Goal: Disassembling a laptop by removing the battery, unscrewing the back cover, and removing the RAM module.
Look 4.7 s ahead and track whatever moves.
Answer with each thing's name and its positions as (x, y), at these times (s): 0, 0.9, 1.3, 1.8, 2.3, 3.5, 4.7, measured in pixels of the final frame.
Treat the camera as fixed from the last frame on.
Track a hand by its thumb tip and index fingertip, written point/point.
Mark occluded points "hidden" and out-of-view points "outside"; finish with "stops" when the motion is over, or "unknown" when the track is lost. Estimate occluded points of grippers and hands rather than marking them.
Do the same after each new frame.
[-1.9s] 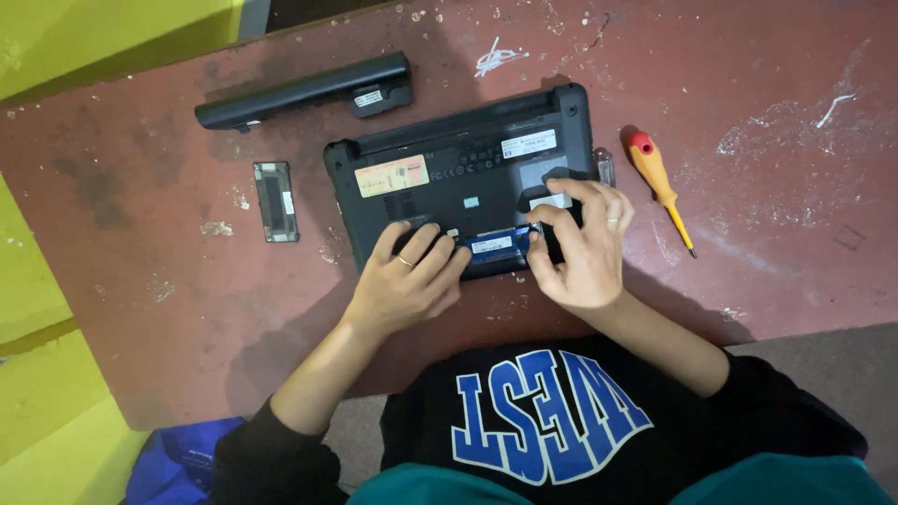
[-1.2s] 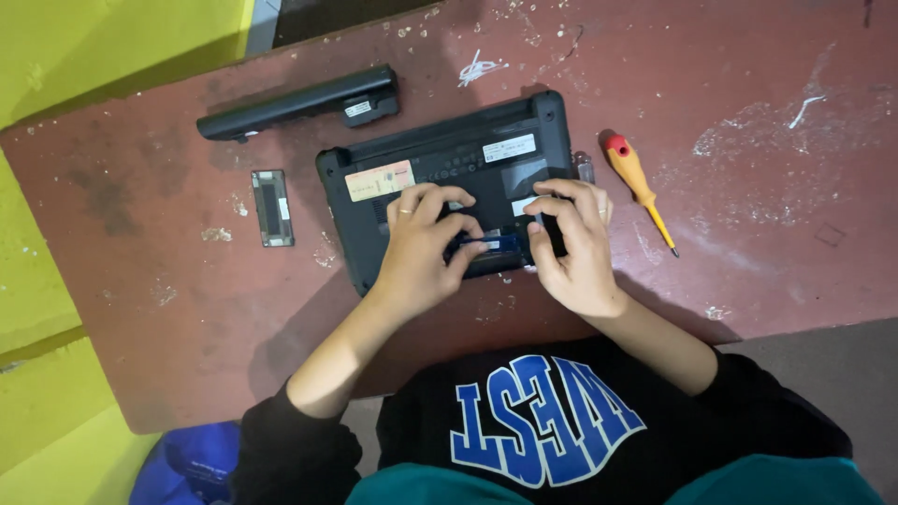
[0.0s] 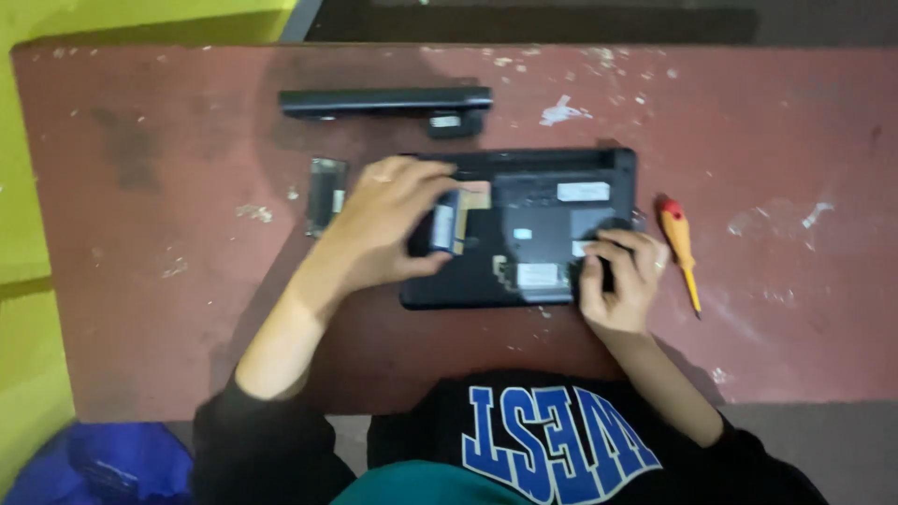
blue RAM module: (446, 224) (313, 202) (313, 197) stops
yellow screwdriver with red cap: (681, 247) (681, 247) (681, 247) (681, 247) (681, 247) (687, 318) (687, 319)
left hand: (442, 265)/(456, 185) (311, 231)/(303, 162) (316, 229)/(300, 160) (321, 234)/(304, 158) (431, 268)/(422, 199) (599, 294)/(632, 269) (668, 320)/(676, 306)
right hand: (591, 256)/(585, 253) (588, 248)/(579, 247) (588, 246)/(581, 247) (593, 247)/(589, 245) (681, 266)/(698, 252) (668, 322)/(717, 325) (713, 363)/(699, 378)

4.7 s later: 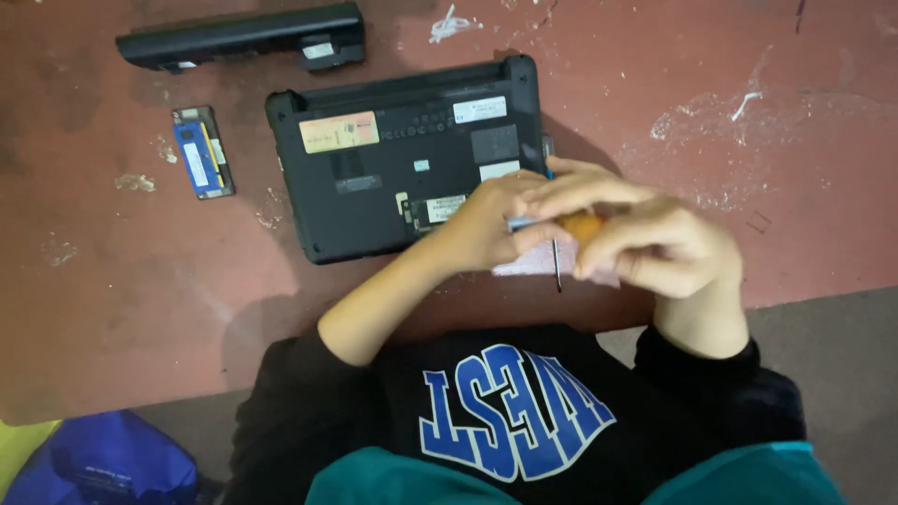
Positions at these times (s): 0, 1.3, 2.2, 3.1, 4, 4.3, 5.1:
yellow screwdriver with red cap: (581, 227) (589, 191) (588, 188) (585, 212) (586, 206) stops
left hand: (568, 233)/(578, 218) (572, 205)/(586, 198) (568, 200)/(574, 182) (582, 233)/(576, 200) (578, 228)/(573, 196) (569, 207)/(573, 191) (578, 230)/(574, 187)
right hand: (596, 265)/(581, 283) (636, 201)/(609, 187) (610, 205)/(619, 159) (595, 240)/(597, 210) (612, 232)/(600, 203) (606, 217)/(607, 181) (610, 239)/(615, 203)

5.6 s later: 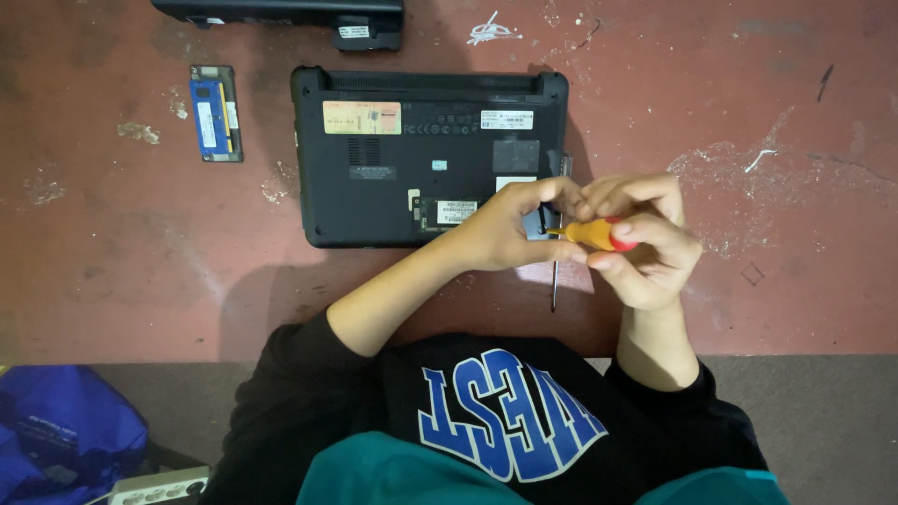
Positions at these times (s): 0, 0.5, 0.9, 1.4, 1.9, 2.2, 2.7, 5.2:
yellow screwdriver with red cap: (592, 234) (591, 235) (593, 235) (591, 237) (591, 236) (598, 224) (608, 225) (721, 141)
left hand: (583, 258)/(588, 217) (584, 261)/(589, 213) (583, 257)/(587, 218) (580, 259)/(586, 219) (580, 256)/(584, 219) (580, 239)/(584, 221) (544, 239)/(562, 209) (140, 141)/(139, 130)
right hand: (592, 258)/(612, 228) (594, 261)/(614, 233) (606, 278)/(616, 237) (604, 271)/(612, 239) (610, 273)/(614, 237) (626, 249)/(626, 216) (609, 239)/(637, 209) (724, 110)/(717, 114)

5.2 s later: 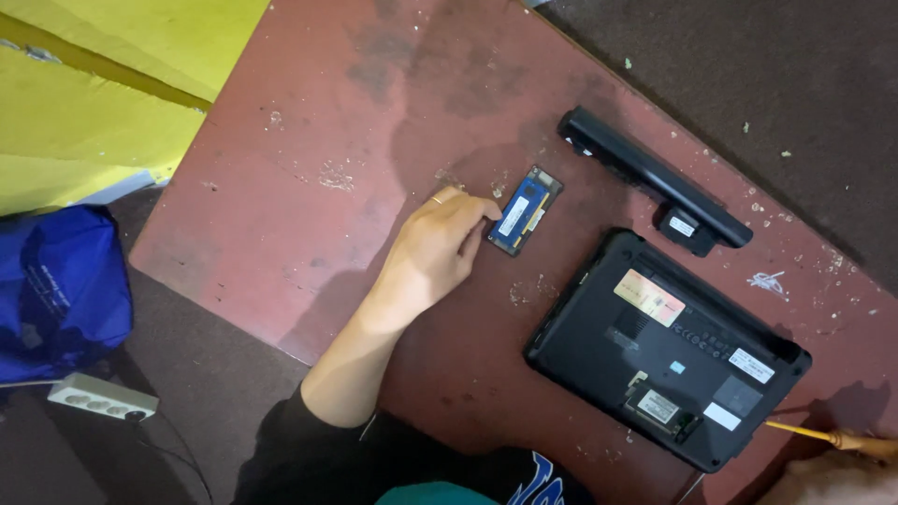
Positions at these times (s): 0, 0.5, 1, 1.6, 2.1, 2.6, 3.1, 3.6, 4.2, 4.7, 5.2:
yellow screwdriver with red cap: (842, 440) (841, 442) (841, 439) (787, 472) (611, 440) (597, 429) (593, 415) (605, 407) (624, 425) (616, 435) (615, 433)
left hand: (477, 220)/(494, 219) (445, 234)/(482, 218) (455, 232)/(487, 223) (535, 293)/(550, 290) (549, 331)/(570, 322) (548, 331)/(569, 318) (546, 333)/(568, 319) (574, 398)/(582, 410) (604, 407)/(615, 405) (600, 426)/(598, 420) (594, 403)/(591, 414)
right hand: (860, 419)/(849, 417) outside/(873, 462) outside/(879, 457) (857, 487)/(820, 499) (595, 465)/(655, 475) (572, 445)/(626, 458) (570, 436)/(619, 431) (617, 441)/(620, 466) (650, 444)/(621, 432) (637, 458)/(618, 443) (640, 466)/(618, 435)

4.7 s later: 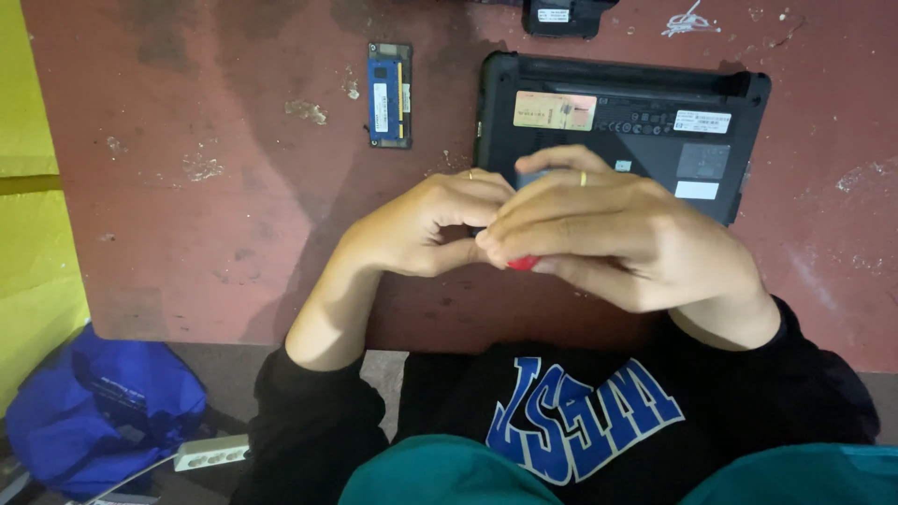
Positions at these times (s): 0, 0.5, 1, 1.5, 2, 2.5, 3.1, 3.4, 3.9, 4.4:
yellow screwdriver with red cap: (516, 258) (516, 257) (514, 256) (505, 245) (507, 240) (508, 237) (516, 253) (506, 232) (508, 232) (516, 253)
left hand: (507, 258)/(516, 255) (499, 241)/(507, 253) (500, 250)/(507, 251) (505, 267)/(516, 239) (513, 263)/(517, 231) (519, 254)/(513, 234) (501, 252)/(522, 238) (518, 259)/(506, 229) (503, 266)/(524, 224) (499, 254)/(527, 238)
right hand: (528, 267)/(497, 262) (532, 273)/(494, 254) (526, 262)/(496, 251) (516, 278)/(490, 273) (516, 276)/(500, 265) (514, 274)/(495, 260) (513, 269)/(492, 248) (511, 284)/(495, 255) (509, 272)/(496, 260) (512, 269)/(496, 245)

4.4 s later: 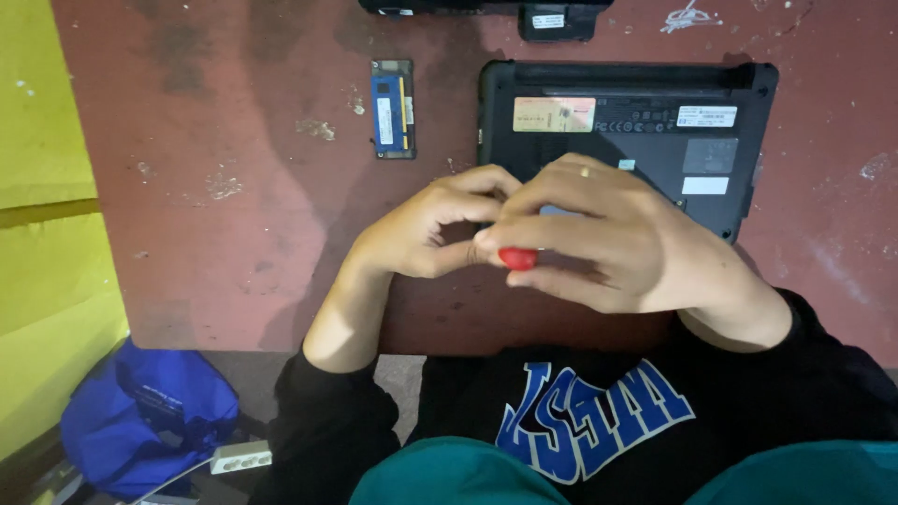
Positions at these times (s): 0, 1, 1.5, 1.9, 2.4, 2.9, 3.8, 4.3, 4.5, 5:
yellow screwdriver with red cap: (514, 255) (544, 245) (533, 234) (596, 174) (528, 115) (529, 109) (791, 215) (797, 208) stops
black laptop: (623, 151) (623, 151) (623, 151) (623, 151) (623, 151) (623, 151) (623, 151) (615, 172) (610, 172) (672, 177)
left hand: (498, 257)/(527, 240) (492, 246)/(494, 210) (490, 250)/(502, 220) (448, 167)/(451, 169) (341, 129)/(353, 110) (350, 138)/(364, 116) (536, 167)/(548, 135) (601, 265)/(637, 157) (603, 266)/(642, 159) (714, 318)/(751, 231)
right hand: (508, 271)/(491, 249) (549, 242)/(526, 251) (561, 245)/(543, 248) (612, 188)/(605, 175) (558, 98)/(561, 87) (560, 91)/(564, 81) (783, 179)/(806, 145) (730, 238)/(778, 182) (715, 237)/(737, 203) (682, 452)/(725, 262)

